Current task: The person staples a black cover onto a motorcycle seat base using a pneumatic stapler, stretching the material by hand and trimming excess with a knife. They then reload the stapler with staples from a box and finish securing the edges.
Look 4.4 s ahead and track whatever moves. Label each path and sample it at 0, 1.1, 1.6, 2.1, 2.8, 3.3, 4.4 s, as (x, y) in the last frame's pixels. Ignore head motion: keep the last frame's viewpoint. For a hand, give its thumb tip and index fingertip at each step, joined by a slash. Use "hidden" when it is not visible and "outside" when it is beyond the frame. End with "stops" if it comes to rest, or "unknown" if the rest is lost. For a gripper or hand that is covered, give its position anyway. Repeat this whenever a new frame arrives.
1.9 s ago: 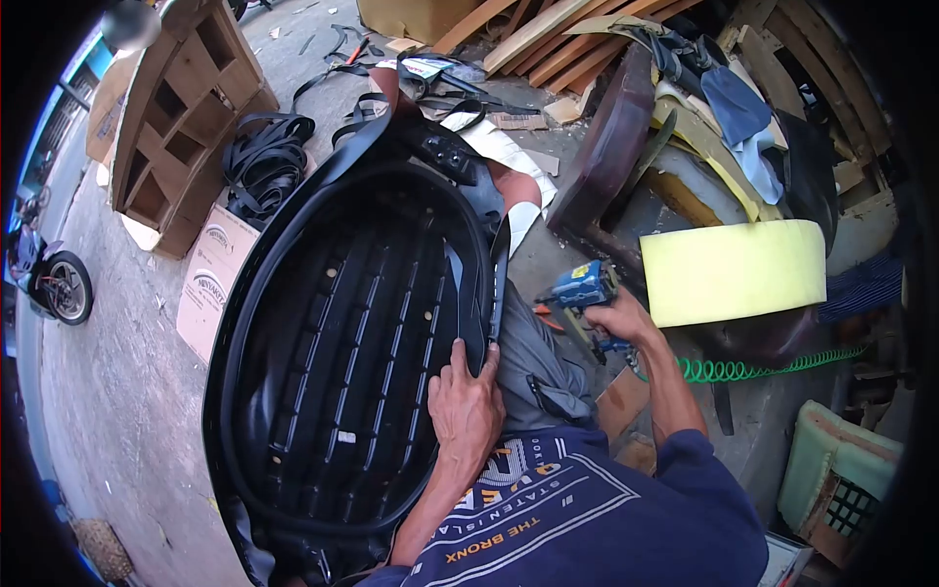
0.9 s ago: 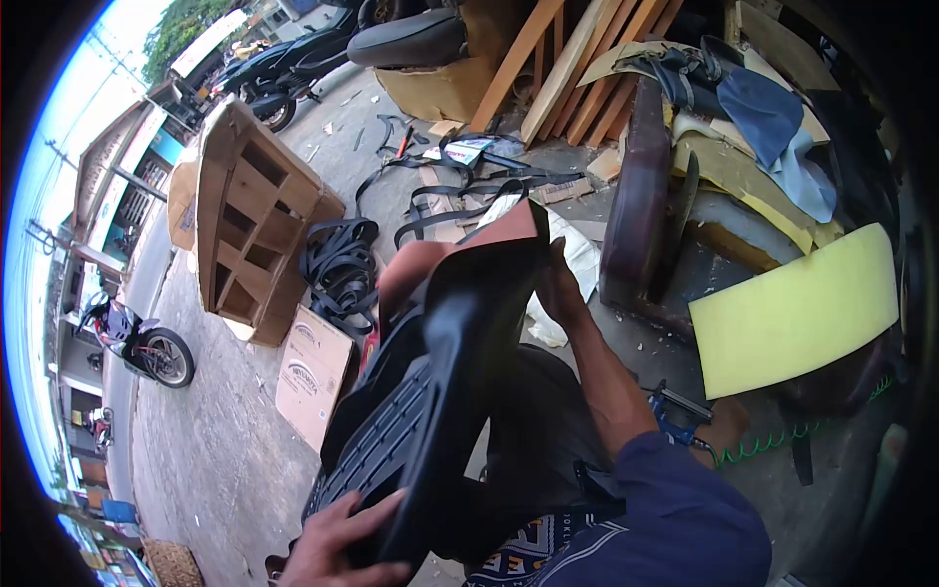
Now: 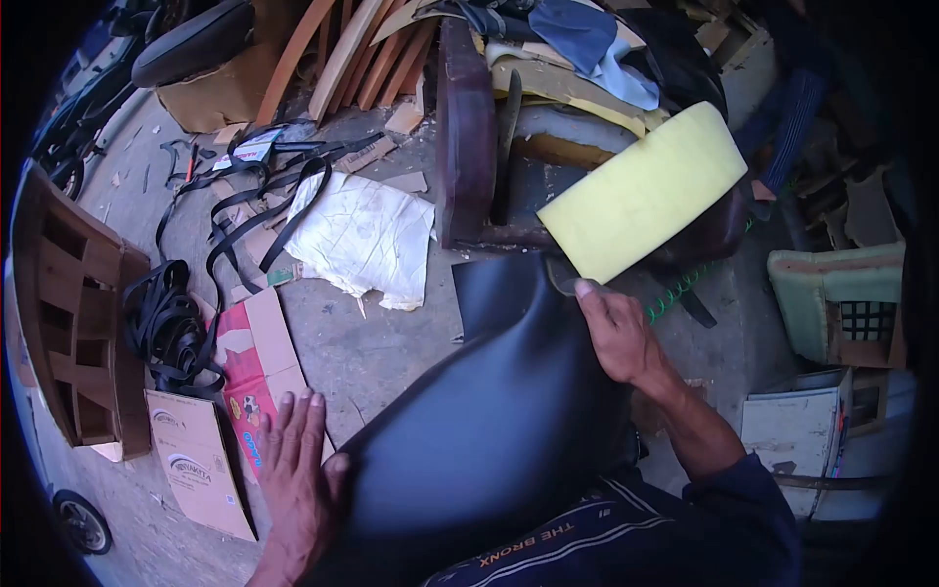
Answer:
motorcycle seat with black cover: (477, 433) (512, 398) (508, 399) (512, 392) (529, 386) (522, 377) (385, 459)
left hand: (353, 452)/(321, 403) (490, 307)/(507, 325) (470, 298)/(488, 313) (542, 280)/(532, 327) (487, 302)/(485, 333) (470, 309)/(470, 334) (478, 352)/(459, 335)
right hand: (581, 278)/(592, 317) (470, 238)/(481, 237) (464, 234)/(480, 232) (464, 294)/(473, 288) (465, 309)/(483, 311) (465, 410)/(426, 342) (560, 340)/(546, 310)

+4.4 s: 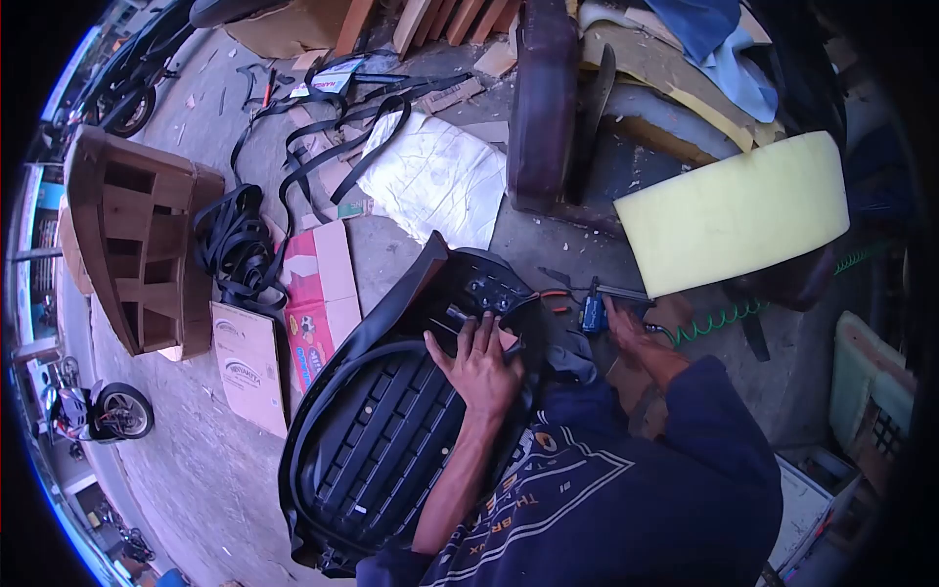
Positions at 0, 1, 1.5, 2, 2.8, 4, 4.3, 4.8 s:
motorcycle seat with black cover: (399, 418) (399, 439) (395, 432) (392, 437) (392, 444) (390, 419) (388, 423) (395, 440)
blue pneumatic stapler: (605, 310) (504, 298) (513, 289) (500, 298) (501, 300) (559, 258) (537, 252) (547, 316)
left hand: (507, 343)/(495, 322) (474, 330)/(473, 325) (478, 326)/(473, 323) (479, 327)/(472, 321) (477, 325)/(470, 318) (500, 283)/(483, 286) (498, 282)/(483, 282) (517, 336)/(510, 336)
right hand: (609, 327)/(605, 293) (521, 311)/(537, 294) (531, 302)/(545, 285) (519, 312)/(540, 290) (520, 320)/(539, 298) (567, 276)/(582, 260) (549, 270)/(562, 254) (572, 318)/(540, 295)

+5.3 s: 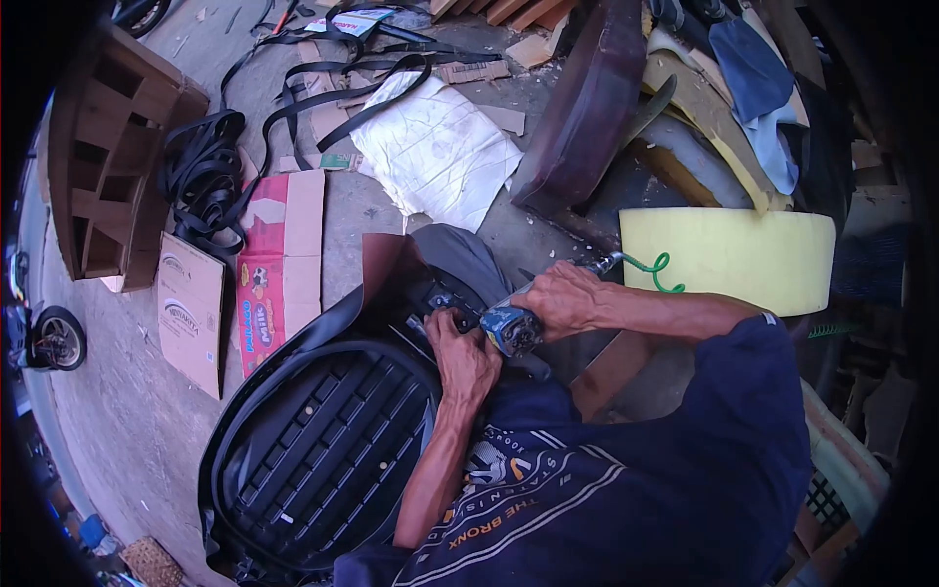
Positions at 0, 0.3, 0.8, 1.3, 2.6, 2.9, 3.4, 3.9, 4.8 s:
blue pneumatic stapler: (514, 327) (537, 320) (524, 333) (532, 329) (540, 316) (522, 322) (530, 309) (569, 334) (484, 361)
left hand: (489, 337)/(481, 328) (489, 335)/(481, 328) (488, 335)/(480, 326) (480, 327)/(471, 325) (482, 331)/(472, 325) (479, 330)/(469, 319) (474, 319)/(464, 311) (457, 407)/(427, 384) (449, 353)/(447, 344)
right hand: (543, 326)/(519, 301) (563, 328)/(537, 299) (550, 333)/(522, 307) (549, 343)/(532, 312) (553, 336)/(563, 322) (536, 344)/(551, 325) (543, 343)/(558, 328) (566, 358)/(574, 347) (493, 384)/(515, 366)

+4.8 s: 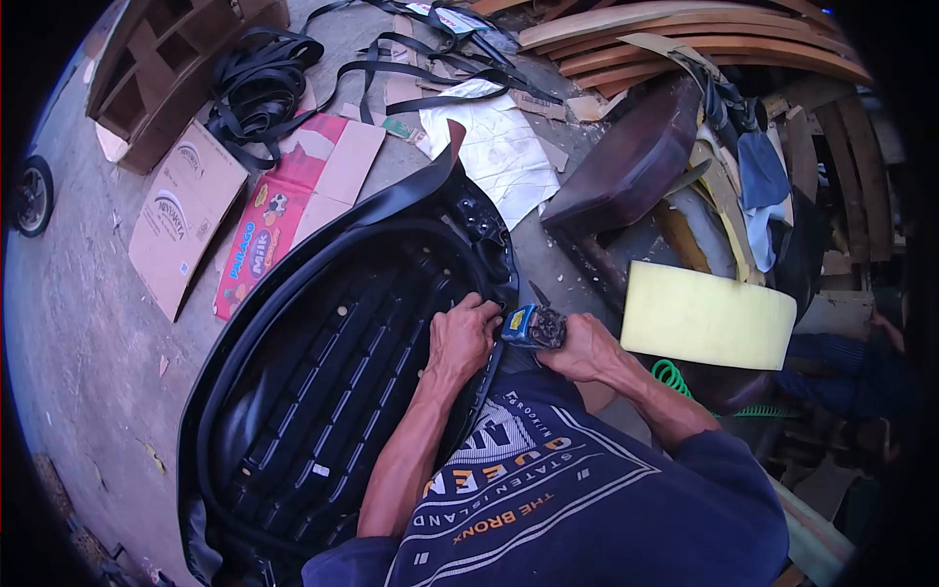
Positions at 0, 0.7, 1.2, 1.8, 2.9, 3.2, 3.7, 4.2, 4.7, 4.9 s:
motorcycle seat with black cover: (345, 384) (347, 378) (346, 380) (353, 364) (358, 364) (353, 366) stops
blue pneumatic stapler: (534, 327) (548, 316) (532, 316) (576, 288) (555, 271) (540, 269) (529, 261) (546, 253) (519, 253) (543, 243)
left hand: (495, 317)/(495, 308) (492, 316)/(493, 308) (488, 314)/(487, 307) (512, 291)/(492, 294) (500, 282)/(488, 286) (496, 283)/(484, 286) (494, 281)/(481, 285) (499, 287)/(499, 273) stops
right hand: (543, 347)/(558, 339) (552, 338)/(566, 330) (537, 331)/(550, 321) (575, 312)/(573, 305) (566, 294)/(575, 288) (556, 288)/(571, 279) (546, 281)/(562, 270) (562, 271)/(570, 263) (536, 270)/(547, 258) (557, 267)/(562, 257)

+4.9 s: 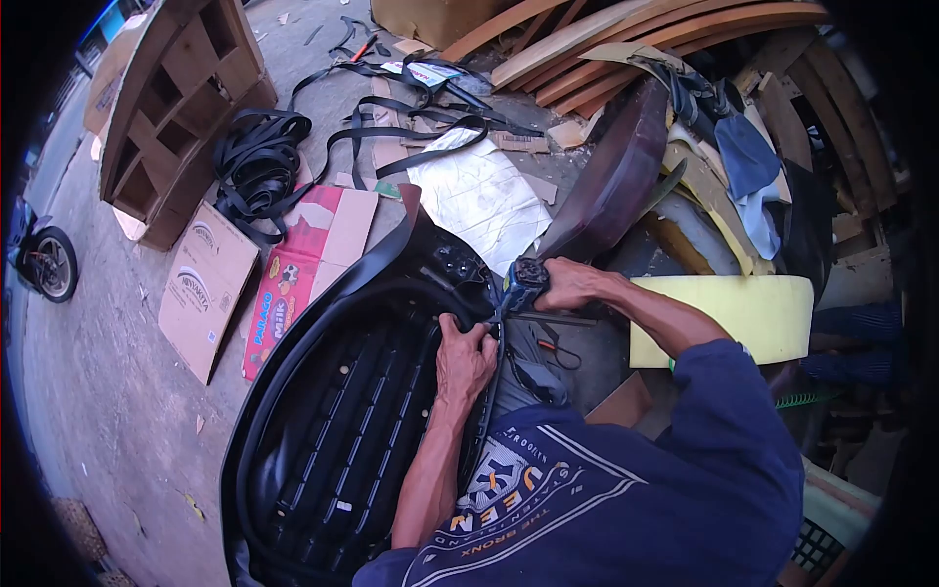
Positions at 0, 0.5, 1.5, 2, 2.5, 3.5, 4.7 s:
motorcycle seat with black cover: (359, 418) (358, 420) (341, 381) hidden (377, 389) (399, 455) (370, 443)
blue pneumatic stapler: (524, 283) (509, 287) (607, 408) hidden hidden hidden hidden
left hand: (489, 334)/(486, 322) (489, 333)/(487, 321) (501, 334)/(495, 283) unknown
right hand: (538, 304)/(546, 292) (527, 300)/(533, 285) (570, 379)/(588, 361) (402, 228)/(369, 239) (660, 306)/(633, 312) (194, 347)/(259, 357) (266, 376)/(283, 374)

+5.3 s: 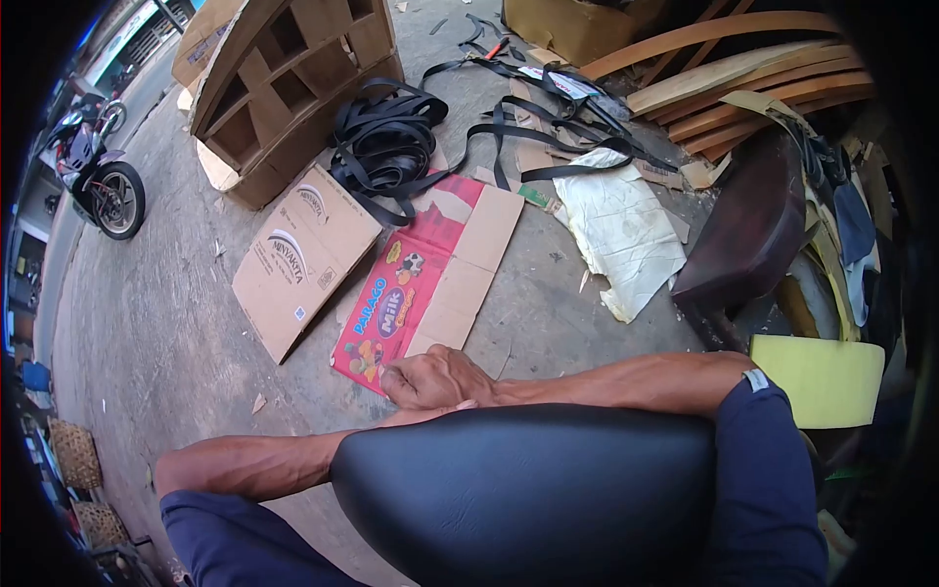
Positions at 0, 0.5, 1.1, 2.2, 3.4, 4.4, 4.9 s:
motorcycle seat with black cover: (528, 496) (570, 496) (545, 480) (660, 311) (605, 304) (601, 299) (594, 293)
blue pneumatic stapler: hidden hidden (717, 470) (697, 452) (716, 495) stops
left hand: (402, 432)/(427, 424) (382, 467)/(396, 449) outside/(228, 585) (703, 424)/(692, 428) (701, 416)/(681, 420) stops
right hand: (392, 375)/(406, 382) (762, 276)/(758, 255) (797, 363)/(774, 331) (692, 460)/(707, 438) (723, 501)/(727, 470) (714, 515)/(718, 484) (713, 517)/(720, 481)

